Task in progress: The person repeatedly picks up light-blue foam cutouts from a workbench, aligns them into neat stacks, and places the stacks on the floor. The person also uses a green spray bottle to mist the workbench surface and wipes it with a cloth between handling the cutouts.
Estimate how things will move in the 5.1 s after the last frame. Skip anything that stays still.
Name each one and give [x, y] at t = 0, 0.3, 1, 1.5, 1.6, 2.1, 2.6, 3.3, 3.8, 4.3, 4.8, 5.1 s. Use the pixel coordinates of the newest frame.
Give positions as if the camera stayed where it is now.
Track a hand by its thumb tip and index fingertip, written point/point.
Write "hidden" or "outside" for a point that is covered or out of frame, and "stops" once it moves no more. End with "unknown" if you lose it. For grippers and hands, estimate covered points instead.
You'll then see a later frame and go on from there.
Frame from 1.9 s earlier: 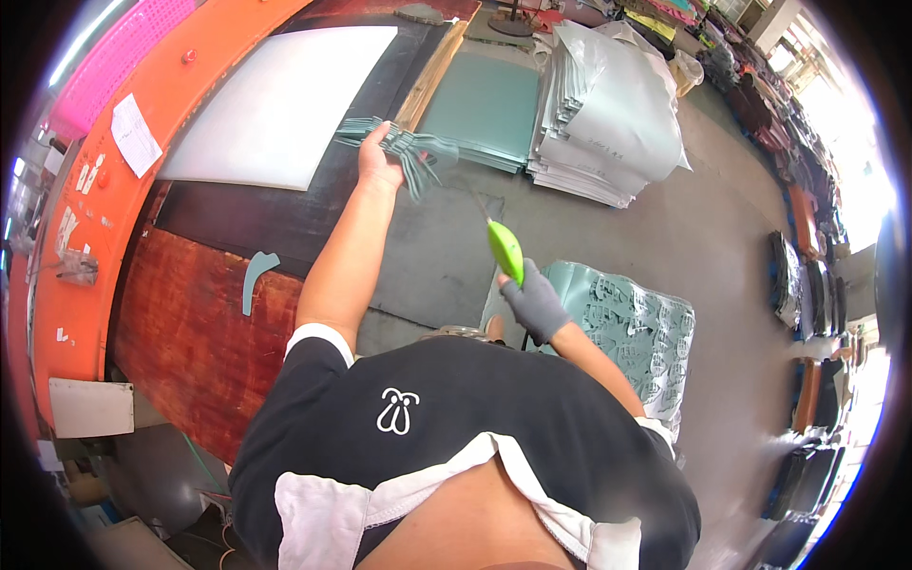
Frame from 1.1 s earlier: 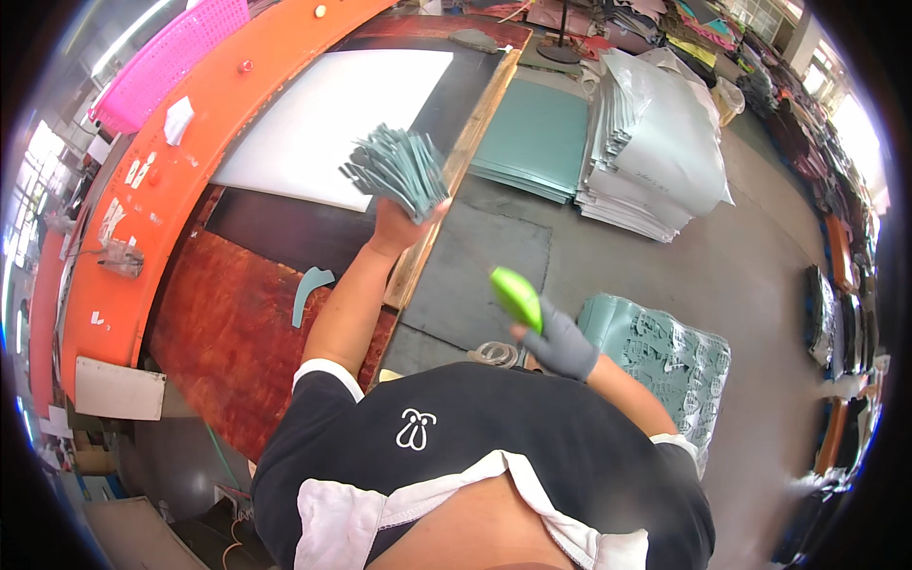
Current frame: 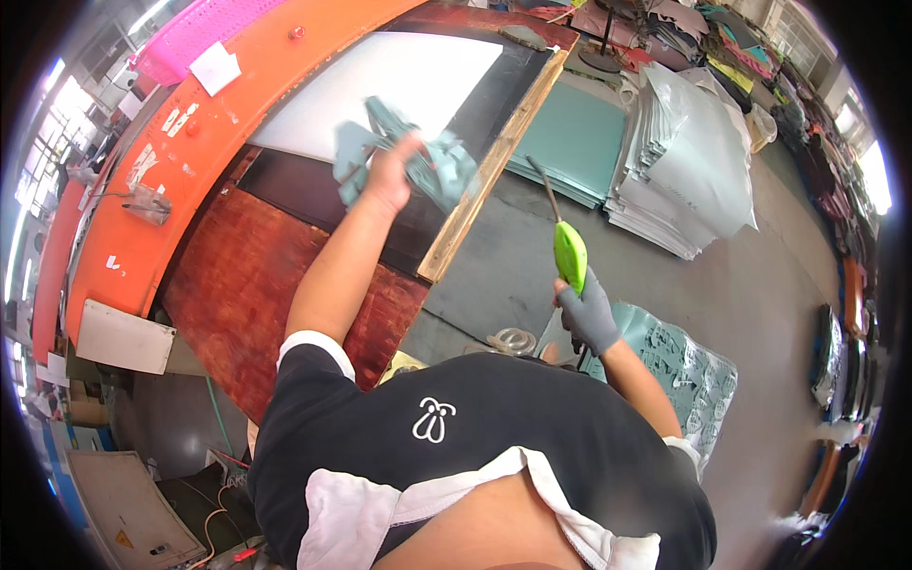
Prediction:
stack of light-blue foam cutouts: [410, 154] [420, 144] [348, 261] [223, 265] [200, 297] [299, 250] [307, 249] [320, 254] [291, 259] [296, 289] [276, 322] [283, 325]
green air blow gun: [570, 255] [563, 262] [530, 318] [542, 258] [498, 280] [481, 274] [461, 279] [455, 271] [537, 196] [468, 233] [441, 238] [441, 235]
curved light-blue foam piece: [341, 251] [341, 251] [341, 251] [341, 251] [341, 251] [341, 251] [345, 248] [303, 278] [293, 241] [262, 275] [220, 324] [217, 332]
left hand: [411, 136]/[422, 142] [384, 113]/[401, 125] [289, 266]/[322, 263] [205, 245]/[212, 243] [232, 254]/[230, 254] [340, 258]/[326, 239] [340, 256]/[335, 241] [298, 237]/[317, 233] [287, 245]/[302, 243] [264, 285]/[281, 278] [250, 333]/[259, 314] [253, 331]/[269, 319]
right hand: [550, 298]/[555, 288] [538, 306]/[544, 291] [522, 353]/[515, 314] [535, 296]/[533, 286] [509, 307]/[510, 296] [493, 301]/[497, 296] [475, 301]/[474, 294] [465, 308]/[465, 293] [528, 220]/[531, 223] [469, 263]/[471, 262] [456, 267]/[458, 267] [451, 260]/[449, 253]

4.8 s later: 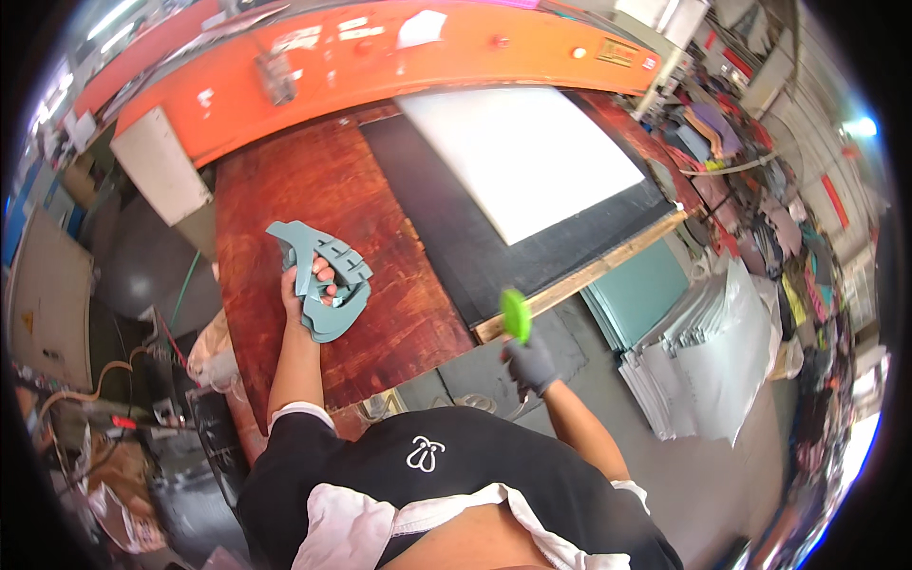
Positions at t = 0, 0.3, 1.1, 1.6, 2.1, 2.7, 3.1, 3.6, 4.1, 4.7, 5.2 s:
stack of light-blue foam cutouts: [325, 278] [326, 283] [321, 283] [323, 309] [376, 541] [397, 564] [350, 514] [334, 501] [332, 507] [293, 521] [284, 522]
green air blow gun: [516, 313] [518, 312] [668, 275] [546, 279] [344, 403] [254, 450] [264, 492] [264, 492] [264, 492] hidden hidden
curved light-blue foam piece: [302, 261] [261, 255] [348, 249] [357, 284] [376, 556] outside [354, 543] [319, 554] outside outside outside
left hand: [293, 268]/[315, 259] [294, 267]/[316, 268] [284, 266]/[302, 258] [284, 322]/[307, 301] [395, 560]/[391, 534] outside/[415, 554] [358, 516]/[352, 491] [344, 503]/[324, 458] [343, 523]/[323, 488] [270, 559]/[255, 534] [260, 553]/[244, 530]
right hand: [504, 341]/[503, 341] [505, 333]/[505, 325] [648, 277]/[645, 281] [525, 308]/[515, 296] [365, 423]/[353, 408] [270, 455]/[261, 437] [329, 491]/[307, 482] [330, 474]/[305, 456] [289, 442]/[282, 430] [361, 483]/[363, 488] [299, 441]/[295, 440]

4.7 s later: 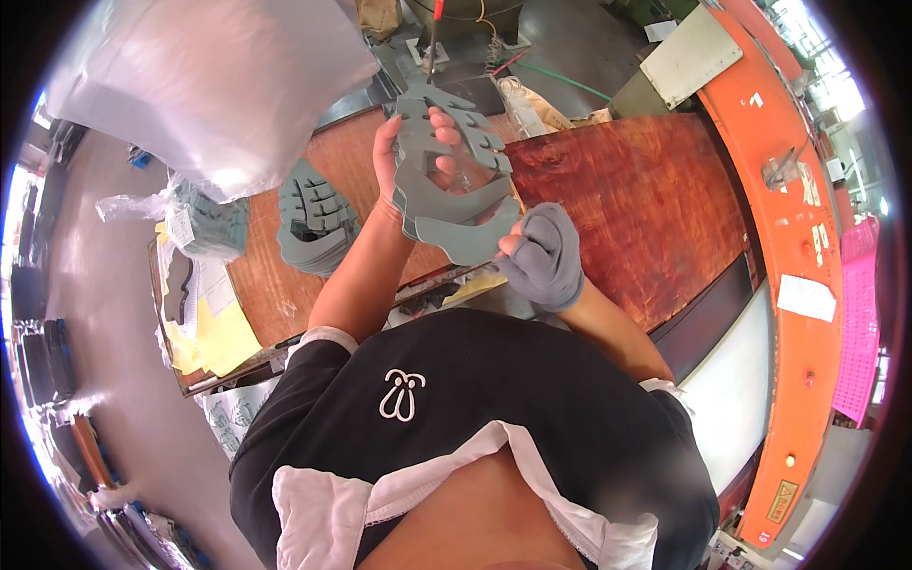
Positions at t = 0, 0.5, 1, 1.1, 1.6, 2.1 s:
stack of light-blue foam cutouts: [445, 160] [449, 149] [478, 141] [485, 141] [499, 133] [508, 134]
curved light-blue foam piece: [463, 239] [557, 171] [500, 208] [488, 200] stops
left hand: [392, 120]/[428, 112] [404, 110]/[441, 100] [432, 95]/[466, 91] [437, 95]/[471, 91] [441, 97]/[490, 90] [464, 97]/[513, 94]
right hand: [500, 245]/[511, 247] [568, 186]/[568, 183] [546, 224]/[556, 221] [523, 216]/[530, 215] [512, 234]/[515, 228] [516, 226]/[522, 212]

